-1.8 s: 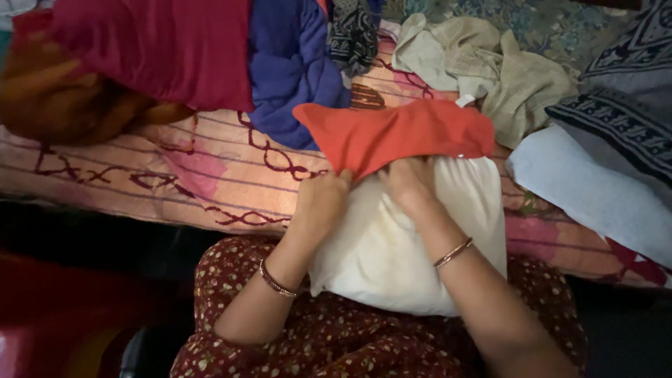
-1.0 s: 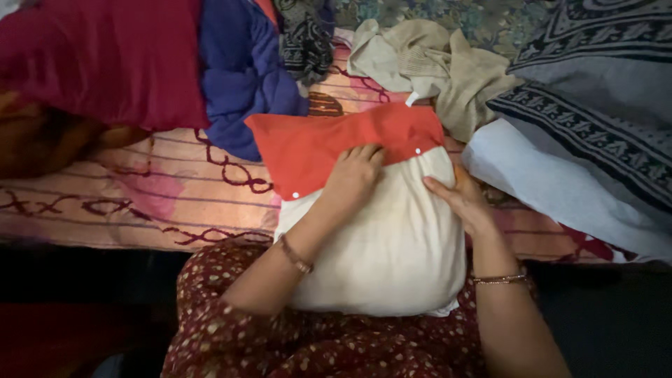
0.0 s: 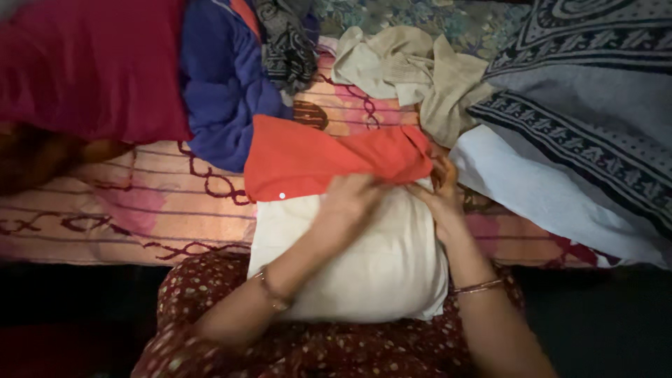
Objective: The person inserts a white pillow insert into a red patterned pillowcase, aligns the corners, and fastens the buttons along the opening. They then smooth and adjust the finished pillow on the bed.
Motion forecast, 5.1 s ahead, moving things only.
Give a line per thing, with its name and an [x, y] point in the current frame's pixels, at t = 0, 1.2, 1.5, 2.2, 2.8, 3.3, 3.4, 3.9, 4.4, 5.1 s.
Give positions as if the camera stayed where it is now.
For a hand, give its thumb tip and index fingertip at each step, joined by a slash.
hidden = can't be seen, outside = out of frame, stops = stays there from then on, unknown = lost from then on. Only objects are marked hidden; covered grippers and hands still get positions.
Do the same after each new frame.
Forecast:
white pillow insert: [352, 252] [455, 189] [405, 124] [376, 184] [399, 171] [384, 163] [384, 164] [411, 159] [388, 163] [271, 191]
red checked pillowcase: [336, 155] [419, 72] outside [317, 116] [321, 119] [304, 134] [304, 138] [312, 136] [307, 131] [343, 149]
left hand: [370, 205]/[383, 186] [299, 179]/[297, 153] [239, 150]/[229, 133] [308, 207]/[295, 167] [315, 199]/[312, 174] [332, 227]/[331, 206] [336, 228]/[322, 206] [384, 168]/[393, 141] [390, 111]/[390, 113] [418, 223]/[433, 207]
right hand: [410, 185]/[438, 153] [505, 101]/[506, 81] [407, 40]/outside [378, 219]/[377, 192] [352, 226]/[337, 184] [318, 210]/[314, 197] [324, 208]/[317, 200] [449, 147]/[463, 138] [411, 136]/[409, 131] [427, 169]/[416, 158]

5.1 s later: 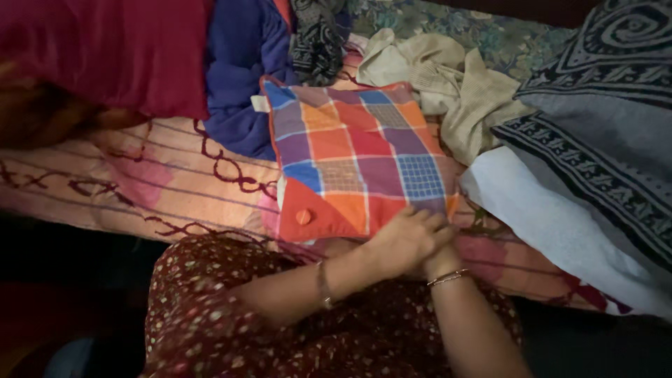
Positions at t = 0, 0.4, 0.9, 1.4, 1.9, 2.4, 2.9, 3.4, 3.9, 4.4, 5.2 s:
white pillow insert: [281, 191] [288, 199] [296, 208] [317, 194] [340, 179] [365, 162] [363, 171] [361, 188] [365, 184] [415, 199] [378, 206]
red checked pillowcase: [359, 160] [356, 160] [356, 162] [323, 146] [460, 86] [321, 134] [327, 133] [328, 137] [302, 148] [324, 134] [333, 157]
left hand: [427, 248]/[445, 234] [282, 217]/[278, 178] [316, 250]/[312, 256] [363, 289]/[349, 281] [335, 242]/[328, 238] [353, 316]/[363, 305] [318, 166]/[327, 139] [320, 162]/[326, 147] [338, 146]/[342, 136] [399, 198]/[404, 190] [369, 177]/[375, 170]
right hand: [439, 192]/[429, 179] [393, 204]/[380, 197] [375, 197]/[363, 187] [357, 179]/[349, 157] [424, 154]/[416, 120] [409, 177]/[401, 164] [407, 174]/[425, 146] [411, 200]/[426, 175] [390, 193]/[381, 189] [394, 197]/[380, 191] [380, 198]/[374, 192]

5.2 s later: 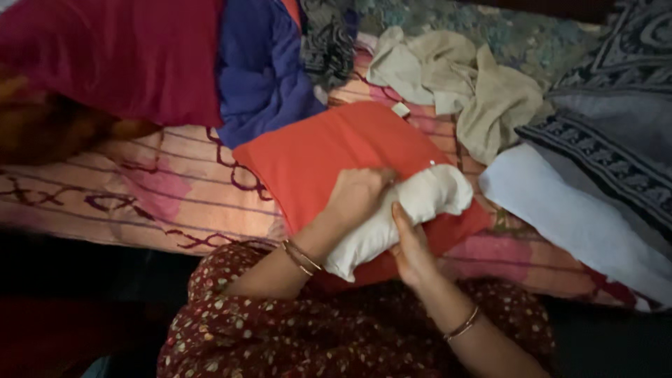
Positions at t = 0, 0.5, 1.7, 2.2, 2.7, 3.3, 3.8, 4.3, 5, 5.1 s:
white pillow insert: [394, 215] [383, 213] [354, 195] [359, 207] [360, 209] [377, 221] [323, 235] [331, 241] [321, 240] [314, 244]
red checked pillowcase: [346, 168] [342, 174] [360, 225] [343, 220] [348, 219] [343, 223] [347, 215] [348, 216] [341, 211] [339, 207]
left hand: [384, 188]/[390, 181] [419, 282]/[406, 269] [299, 243]/[285, 210] [292, 235]/[295, 230] [317, 237]/[302, 232] [337, 238]/[344, 222] [402, 241]/[400, 224] [401, 235]/[404, 225] [387, 224]/[393, 210] [382, 220]/[390, 207]
right hand: [396, 207]/[389, 201] [423, 230]/[411, 203] [437, 214]/[439, 186] [420, 215]/[429, 209] [442, 194]/[442, 201] [427, 240]/[431, 224] [425, 220]/[430, 206] [445, 216]/[459, 215] [438, 208]/[434, 202] [431, 207]/[430, 203]

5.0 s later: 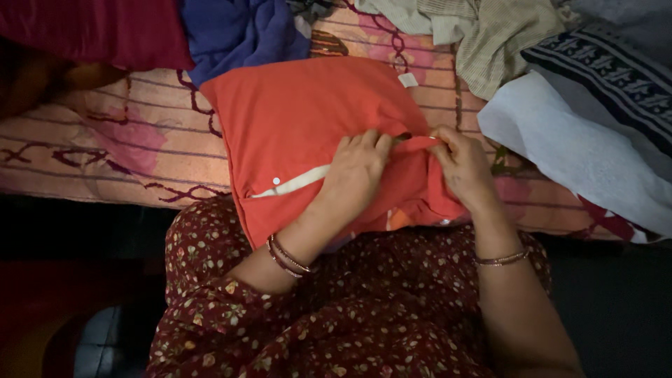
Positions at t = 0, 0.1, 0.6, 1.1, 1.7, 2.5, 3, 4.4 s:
white pillow insert: [307, 178] [300, 184] [297, 194] [296, 192] [305, 188] [331, 174] [333, 172] [327, 193]
red checked pillowcase: [328, 147] [326, 144] [330, 148] [327, 148] [324, 141] [328, 146] [341, 146] [326, 148]
left hand: [378, 160]/[385, 145] [372, 157]/[381, 143] [398, 170]/[383, 159] [403, 173]/[399, 149] [409, 173]/[401, 168] [411, 126]/[430, 131] [424, 139]/[416, 149] [413, 159]/[404, 153]
right hand: [434, 145]/[431, 138] [427, 145]/[426, 139] [432, 165]/[427, 158] [430, 172]/[433, 165] [433, 175]/[428, 169] [438, 171]/[437, 163] [448, 160]/[446, 154] [428, 161]/[430, 155]

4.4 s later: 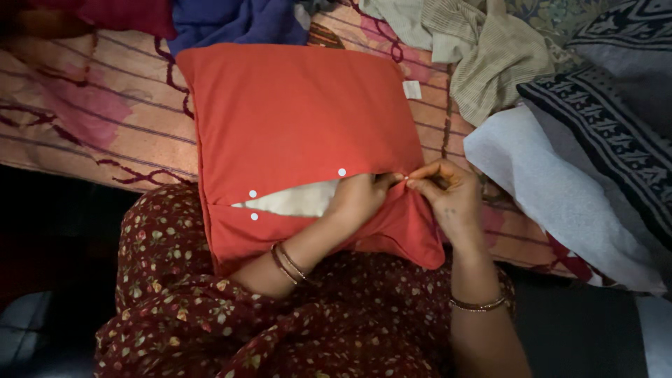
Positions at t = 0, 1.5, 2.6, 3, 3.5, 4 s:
white pillow insert: [304, 200] [264, 186] [305, 209] [286, 214] [280, 214] hidden
left hand: [398, 176]/[389, 169] [339, 191]/[337, 181] [350, 178]/[361, 171] [335, 159]/[351, 161] [353, 161]/[366, 171] [355, 173]/[365, 180]
right hand: [411, 180]/[415, 176] [350, 200]/[355, 186] [366, 203]/[370, 197] [371, 193]/[375, 186] [376, 182]/[383, 178] [381, 178]/[385, 177]

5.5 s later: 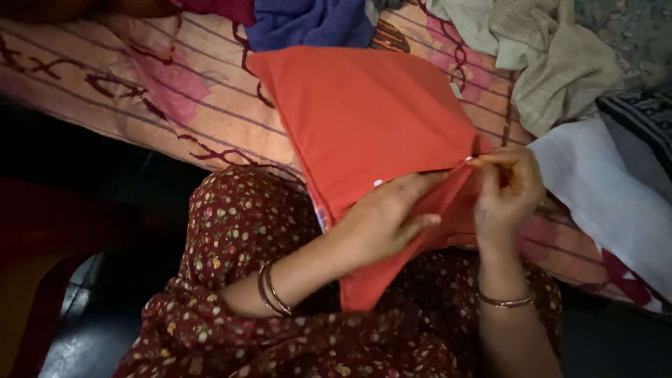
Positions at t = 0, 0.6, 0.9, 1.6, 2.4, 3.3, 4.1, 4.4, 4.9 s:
red checked pillowcase: [383, 152] [451, 193] [477, 201] [471, 171] [475, 150] [463, 132] stops
left hand: [434, 221]/[437, 176] [395, 175]/[396, 168] [406, 150]/[405, 145] [394, 126]/[386, 112] [404, 76]/[403, 70] [415, 76]/[425, 94] [412, 89]/[408, 82] [409, 100]/[413, 83] [408, 106]/[411, 97]
right hand: [485, 159]/[488, 160] [516, 168]/[516, 175] [410, 175]/[425, 158] [420, 125]/[422, 123] [428, 95]/[431, 96] [427, 116]/[429, 112] [428, 105]/[432, 104] [415, 108]/[428, 104] [413, 111]/[423, 108]

